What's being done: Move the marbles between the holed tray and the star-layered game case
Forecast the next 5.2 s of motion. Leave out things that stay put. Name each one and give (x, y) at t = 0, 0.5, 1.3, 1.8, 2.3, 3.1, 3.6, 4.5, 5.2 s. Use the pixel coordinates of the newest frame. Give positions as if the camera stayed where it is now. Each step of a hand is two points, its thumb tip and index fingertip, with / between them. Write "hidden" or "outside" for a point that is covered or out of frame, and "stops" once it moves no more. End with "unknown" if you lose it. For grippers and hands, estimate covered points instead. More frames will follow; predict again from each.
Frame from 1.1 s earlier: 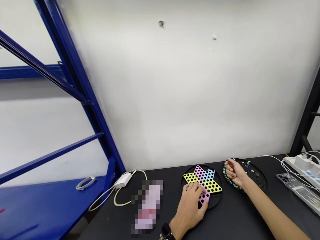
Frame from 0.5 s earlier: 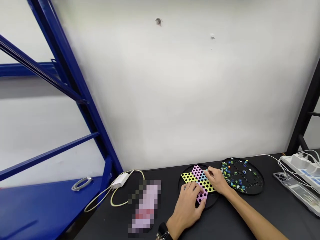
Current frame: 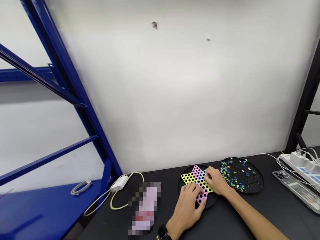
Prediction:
right hand: (207, 174)/(209, 179) (211, 174)/(209, 176) (213, 179)/(213, 180) (227, 161)/(226, 167) (233, 181)/(232, 180) (236, 163)/(237, 164) (246, 186)/(246, 181) (239, 182)/(240, 179) (239, 182)/(244, 182)

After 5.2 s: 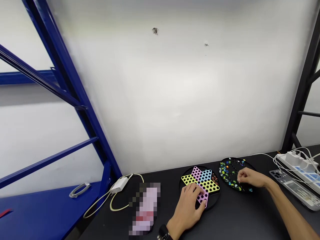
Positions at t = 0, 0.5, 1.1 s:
right hand: (237, 181)/(242, 181) (244, 162)/(247, 166) (246, 174)/(250, 174)

